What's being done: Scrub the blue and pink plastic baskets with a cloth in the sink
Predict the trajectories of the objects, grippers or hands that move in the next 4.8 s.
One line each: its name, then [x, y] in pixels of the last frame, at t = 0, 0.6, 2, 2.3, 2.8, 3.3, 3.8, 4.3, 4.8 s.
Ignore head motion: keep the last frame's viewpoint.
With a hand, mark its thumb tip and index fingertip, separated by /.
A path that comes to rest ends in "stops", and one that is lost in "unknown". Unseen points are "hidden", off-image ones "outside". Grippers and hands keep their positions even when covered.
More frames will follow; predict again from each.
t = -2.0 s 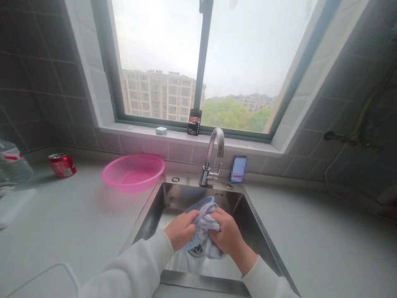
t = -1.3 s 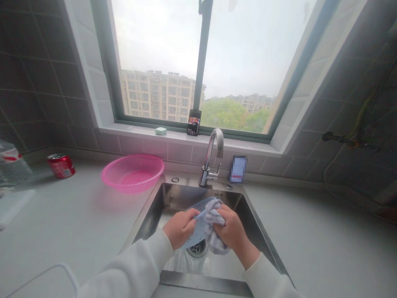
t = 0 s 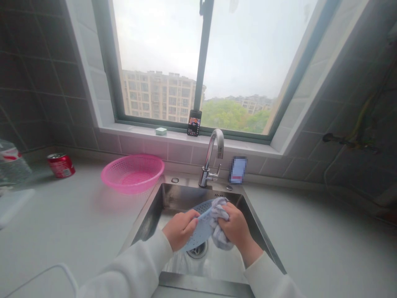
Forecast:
blue perforated plastic basket: [200, 223] [201, 223] [195, 224] [194, 224] [191, 221] [196, 230] [199, 227] stops
pale lavender cloth: [220, 222] [221, 222] [220, 223] [210, 225] [204, 231] [217, 223] [216, 222] [215, 222] [230, 216]
left hand: [196, 219]/[200, 222] [192, 226]/[203, 222] [196, 233]/[209, 218] [198, 219]/[204, 215] [194, 222]/[203, 218] [195, 218]/[202, 210] [192, 224]/[202, 217] [193, 227]/[203, 216] [192, 218]/[200, 208]
right hand: [220, 217]/[217, 220] [221, 217]/[218, 220] [221, 217]/[218, 220] [212, 226]/[209, 228] [210, 228]/[206, 231] [217, 221]/[212, 222] [216, 221]/[212, 223] [215, 222]/[211, 223] [233, 208]/[228, 206]

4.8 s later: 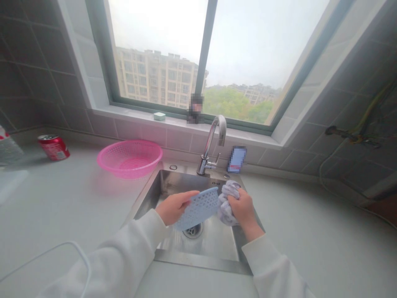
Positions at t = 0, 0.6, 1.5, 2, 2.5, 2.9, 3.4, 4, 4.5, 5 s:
blue perforated plastic basket: [197, 209] [187, 211] [193, 215] [192, 212] [195, 211] [193, 212] [193, 212] [194, 197] [193, 199] [194, 191]
pale lavender cloth: [228, 202] [229, 202] [216, 206] [217, 205] [198, 215] [199, 216] [204, 214] [232, 196] [214, 202] [215, 209]
left hand: [190, 203]/[199, 194] [191, 194]/[192, 186] [195, 204]/[201, 205] [195, 214]/[206, 198] [192, 207]/[201, 193] [199, 202]/[207, 200] [200, 206]/[202, 193] [183, 186]/[185, 183] [195, 196]/[191, 188] [191, 196]/[188, 185]
right hand: [230, 195]/[226, 193] [232, 194]/[227, 191] [214, 204]/[209, 205] [218, 201]/[212, 201] [204, 216]/[199, 215] [202, 216]/[200, 215] [207, 214]/[201, 213] [238, 191]/[237, 186] [212, 203]/[211, 195] [216, 205]/[215, 200]

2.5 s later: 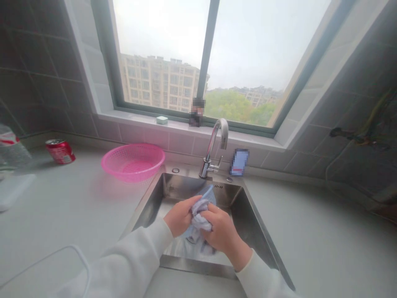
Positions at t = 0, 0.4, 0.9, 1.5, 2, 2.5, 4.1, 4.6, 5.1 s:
blue perforated plastic basket: [198, 215] [196, 217] [196, 217] [197, 201] [196, 203] [197, 195] [224, 204] [228, 206] [206, 194]
pale lavender cloth: [202, 219] [203, 221] [207, 219] [235, 200] [217, 206] [219, 214] hidden hidden hidden
left hand: [195, 211]/[204, 197] [202, 207]/[211, 204] [203, 210]/[205, 197] [186, 190]/[188, 187] [198, 201]/[194, 192] [194, 201]/[191, 189] [186, 216]/[188, 217] [183, 189]/[203, 193] [180, 186]/[187, 180]
right hand: [208, 221]/[202, 220] [205, 220]/[203, 220] [210, 219]/[204, 217] [241, 195]/[240, 190] [216, 208]/[214, 199] [219, 209]/[218, 204] unknown

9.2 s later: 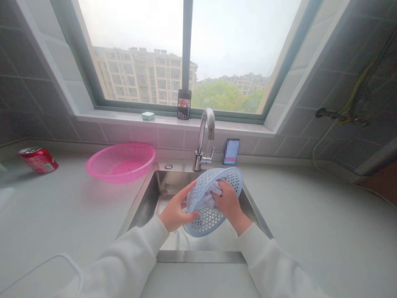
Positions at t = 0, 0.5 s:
pale lavender cloth: [211, 195] [204, 200]
right hand: [215, 191]/[211, 189] [208, 197]/[205, 194]

